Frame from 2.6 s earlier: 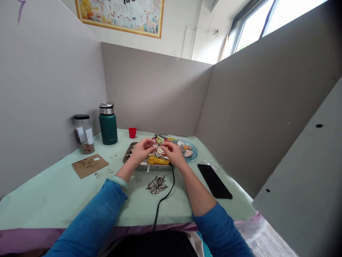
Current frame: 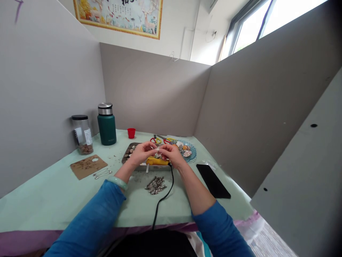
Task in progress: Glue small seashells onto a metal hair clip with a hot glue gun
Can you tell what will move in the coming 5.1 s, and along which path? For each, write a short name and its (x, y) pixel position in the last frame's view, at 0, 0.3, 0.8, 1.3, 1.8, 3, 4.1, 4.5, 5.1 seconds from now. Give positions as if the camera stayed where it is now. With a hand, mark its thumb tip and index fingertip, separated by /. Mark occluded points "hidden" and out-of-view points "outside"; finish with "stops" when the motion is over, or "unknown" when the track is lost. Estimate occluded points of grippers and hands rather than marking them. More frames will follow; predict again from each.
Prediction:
yellow hot glue gun: (157, 161) (157, 161) (157, 161) (157, 161) (157, 161) (157, 161) (155, 161) (168, 143) (166, 140)
metal hair clip with white seashells: (158, 148) (158, 148) (157, 148) (158, 148) (158, 148) (159, 147) (154, 145) (149, 140) (148, 140)
left hand: (159, 151)/(157, 150) (159, 151)/(157, 150) (158, 151)/(157, 150) (158, 151)/(157, 148) (158, 151)/(158, 149) (158, 148)/(158, 148) (154, 143)/(152, 143) (149, 139)/(147, 139) (147, 139)/(145, 139)
right hand: (160, 150)/(160, 151) (159, 150)/(160, 150) (159, 150)/(160, 150) (159, 150)/(160, 149) (160, 148)/(160, 150) (161, 147)/(162, 150) (154, 163)/(157, 161) (164, 145)/(166, 144) (164, 147)/(161, 151)

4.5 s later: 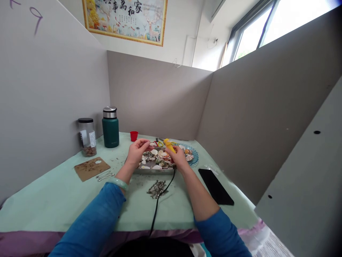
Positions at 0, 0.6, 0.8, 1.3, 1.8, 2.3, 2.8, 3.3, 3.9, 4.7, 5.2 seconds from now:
right hand: (166, 149)/(168, 148) (165, 150)/(163, 154) (163, 151)/(162, 157) (161, 153)/(160, 157) stops

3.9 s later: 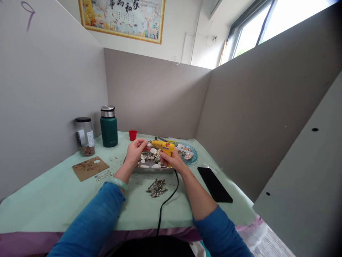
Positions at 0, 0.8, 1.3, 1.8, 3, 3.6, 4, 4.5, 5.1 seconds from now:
yellow hot glue gun: (164, 146) (164, 146) (165, 146) (165, 146) (161, 161) stops
metal hair clip with white seashells: (149, 143) (149, 144) (149, 144) (149, 144) (158, 149) stops
left hand: (149, 141)/(146, 142) (148, 141)/(146, 142) (148, 141)/(146, 142) (149, 141)/(146, 143) (156, 149)/(154, 151) (158, 153)/(157, 149) stops
right hand: (160, 153)/(161, 158) (160, 153)/(161, 158) (160, 153)/(161, 156) (160, 153)/(161, 157) (163, 149)/(161, 148) (162, 151)/(160, 150) stops

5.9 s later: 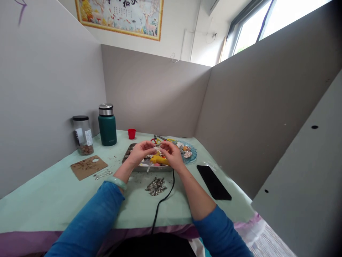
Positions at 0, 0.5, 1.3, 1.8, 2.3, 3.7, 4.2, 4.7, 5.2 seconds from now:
right hand: (161, 150)/(159, 145) (159, 151)/(159, 151) stops

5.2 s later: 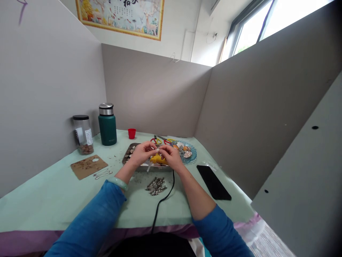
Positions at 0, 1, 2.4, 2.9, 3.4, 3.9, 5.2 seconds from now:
left hand: (159, 151)/(156, 150) (157, 149)/(155, 152) (154, 146)/(152, 145) (156, 147)/(153, 146) (156, 154)/(157, 152) (155, 154)/(155, 151) (157, 152)/(156, 150)

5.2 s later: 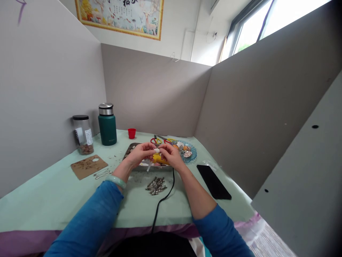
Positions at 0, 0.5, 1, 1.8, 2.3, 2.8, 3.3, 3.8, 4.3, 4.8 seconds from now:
metal hair clip with white seashells: (157, 150) (157, 151) (157, 150) (178, 141) (187, 153) (187, 155) (187, 154) hidden hidden hidden
left hand: (157, 152)/(155, 149) (158, 152)/(156, 150) (157, 151)/(155, 151) (154, 146)/(152, 146) stops
right hand: (160, 150)/(159, 149) (160, 150)/(159, 150) (157, 152)/(158, 152) (178, 140)/(178, 143) (189, 154)/(188, 153) (188, 155)/(190, 155) (191, 156)/(189, 155) (187, 156)/(186, 155) (181, 154)/(180, 154) (182, 155)/(181, 154)

